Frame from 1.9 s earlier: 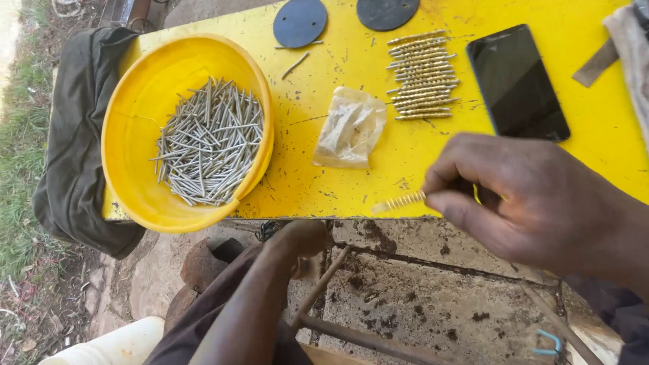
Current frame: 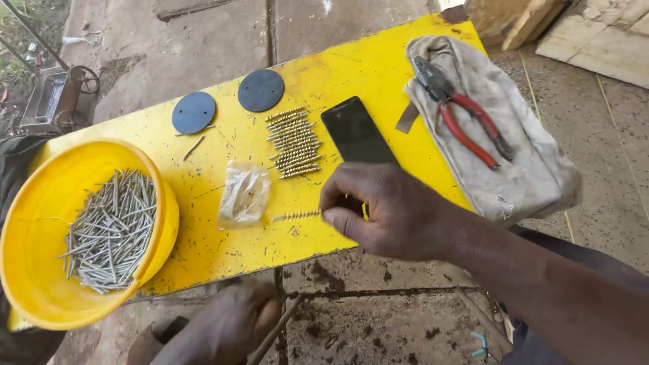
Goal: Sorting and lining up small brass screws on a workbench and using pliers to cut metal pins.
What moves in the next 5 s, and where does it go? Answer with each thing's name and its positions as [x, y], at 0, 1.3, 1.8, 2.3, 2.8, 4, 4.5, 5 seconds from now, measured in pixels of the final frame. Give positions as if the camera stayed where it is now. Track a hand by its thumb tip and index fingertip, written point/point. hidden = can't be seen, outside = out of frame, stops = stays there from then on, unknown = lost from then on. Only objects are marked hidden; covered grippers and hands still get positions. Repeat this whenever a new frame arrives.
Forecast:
gold beaded pin: [300, 215] [369, 197] [360, 205] [360, 204] [360, 207] [350, 213] stops
small plastic bag of brass beads: [244, 195] [244, 195] [244, 195] [244, 195] [244, 195] [296, 193] [293, 178] [293, 178]
right hand: [332, 214]/[332, 213] [399, 206]/[399, 208] [386, 206]/[386, 206] [384, 211]/[382, 207] [384, 210]/[384, 210] [375, 217]/[377, 217] [374, 214]/[377, 215] [372, 215]/[373, 213]

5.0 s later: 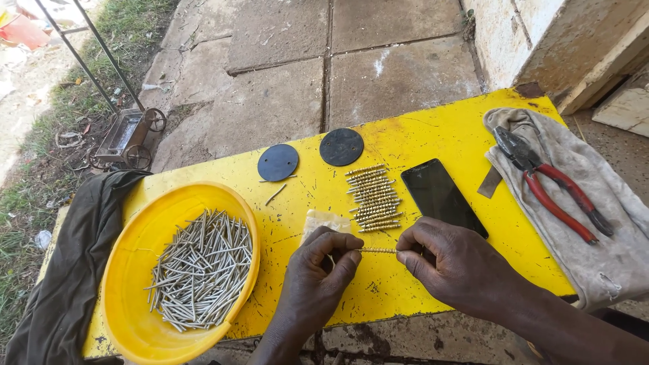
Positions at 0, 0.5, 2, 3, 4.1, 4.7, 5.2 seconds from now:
gold beaded pin: [378, 250] [378, 253] [375, 260] [377, 250] [385, 247] [388, 242] [385, 236]
small plastic bag of brass beads: [326, 224] [332, 237] [330, 240] [327, 222] stops
left hand: [360, 253]/[363, 248] [327, 250]/[326, 236] [326, 245]/[323, 240] [353, 251]/[353, 251] [368, 251]/[367, 245] [370, 243]/[368, 242] [367, 239]/[366, 239]
right hand: [401, 257]/[402, 255] [403, 258]/[406, 258] [399, 267]/[400, 266] [402, 257]/[406, 255] [407, 250]/[404, 245] [410, 244]/[412, 240] [406, 239]/[409, 233]

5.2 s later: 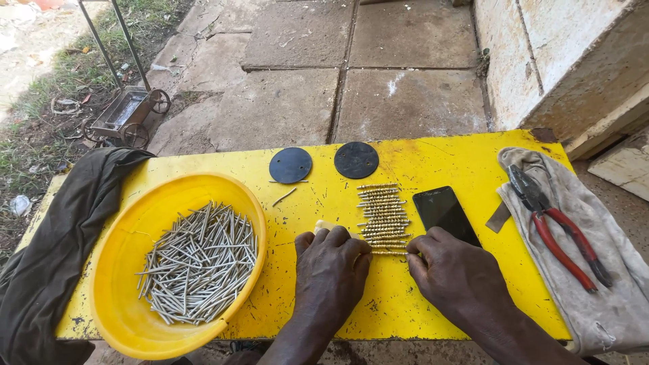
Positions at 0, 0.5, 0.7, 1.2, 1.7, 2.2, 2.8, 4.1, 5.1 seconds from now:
small plastic bag of brass beads: [324, 226] [348, 253] [339, 251] [338, 256] [342, 260] [338, 252] [322, 260] stops
left hand: [371, 253]/[369, 253] [344, 240]/[347, 231] [327, 251]/[329, 241] [322, 259]/[316, 261] [329, 263]/[324, 261] [326, 259]/[322, 256] [237, 240]/[248, 222] [202, 235]/[198, 217] [224, 247]/[225, 236]
right hand: [408, 259]/[410, 253] [411, 257]/[412, 246] [398, 263]/[396, 253] [367, 285]/[363, 274] [356, 302]/[346, 275] [355, 304]/[341, 273] [363, 301]/[356, 282] [361, 308]/[354, 292] [365, 306]/[357, 291]

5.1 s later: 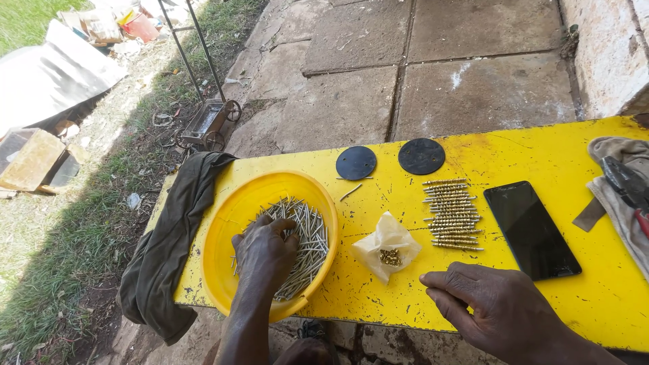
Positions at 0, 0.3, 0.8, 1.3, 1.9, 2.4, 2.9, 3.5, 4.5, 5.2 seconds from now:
left hand: [296, 235]/[297, 226] [293, 233]/[296, 235] [291, 231]/[297, 230] [303, 234]/[304, 235] [295, 231]/[298, 235] [300, 231]/[302, 240] [287, 231]/[281, 210] [361, 238]/[369, 222] [296, 243]/[300, 234] [298, 247]/[298, 255]
right hand: [431, 295]/[423, 280] [431, 295]/[423, 280] [430, 296]/[424, 279] [429, 296]/[422, 280] [429, 299]/[422, 281] [428, 303]/[419, 285] [437, 292]/[429, 275] [446, 275]/[442, 249] [441, 286]/[442, 275] [442, 292]/[444, 284]

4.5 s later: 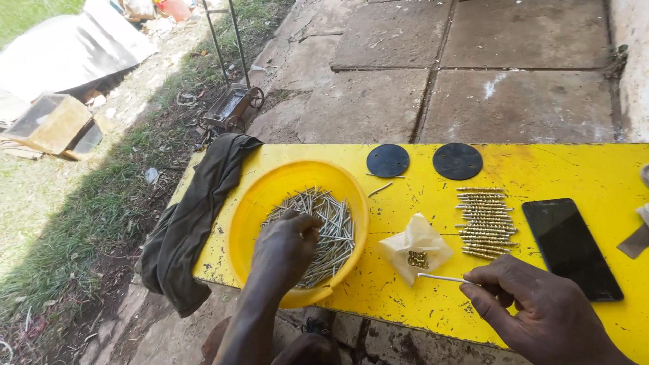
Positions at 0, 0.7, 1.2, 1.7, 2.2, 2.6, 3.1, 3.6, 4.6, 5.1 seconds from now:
silver metal pin: [444, 278] [445, 284] [442, 285] [443, 283] [442, 285] [448, 282] [442, 285] [441, 286] [384, 265] hidden
left hand: [320, 234]/[324, 226] [320, 238]/[319, 245] [314, 225]/[315, 227] [305, 225]/[313, 217] [321, 230]/[334, 215] [320, 217]/[319, 215] [327, 239]/[331, 243] [316, 233]/[327, 231] [316, 214]/[318, 207] [360, 219]/[365, 211]
right hand: [467, 293]/[469, 282] [469, 299]/[472, 291] [466, 300]/[468, 292] [468, 300]/[470, 290] [468, 301]/[470, 291] [472, 298]/[475, 287] [466, 301]/[468, 290] [465, 301]/[466, 290] [405, 276]/[408, 273] [441, 279]/[448, 250]

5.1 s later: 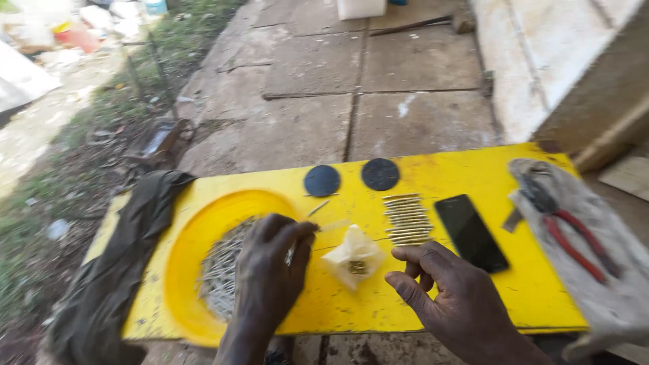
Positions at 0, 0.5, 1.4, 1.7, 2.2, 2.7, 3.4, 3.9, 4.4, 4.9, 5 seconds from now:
silver metal pin: [331, 226] [404, 255] [410, 277] [422, 268] [413, 265] [406, 257] [415, 258] [393, 240] stops
red-handled pliers: [560, 221] [560, 221] [560, 221] [560, 221] [560, 221] [569, 220] [577, 215] [538, 214] [448, 269] stops
left hand: [314, 236]/[318, 228] [394, 257]/[399, 244] [399, 261]/[400, 272] [404, 257]/[417, 259] [414, 264]/[416, 267] [397, 248]/[410, 241] [416, 251]/[427, 240] [393, 246]/[407, 238] [391, 247]/[396, 237] stops
right hand: [391, 281]/[394, 254] [422, 270]/[432, 270] [422, 299]/[408, 271] [436, 282]/[416, 271] [428, 277]/[425, 280] [563, 239]/[587, 245] [589, 229]/[588, 227] [548, 238]/[514, 227] [458, 300]/[441, 292] [452, 298]/[451, 281] [452, 297]/[457, 269]

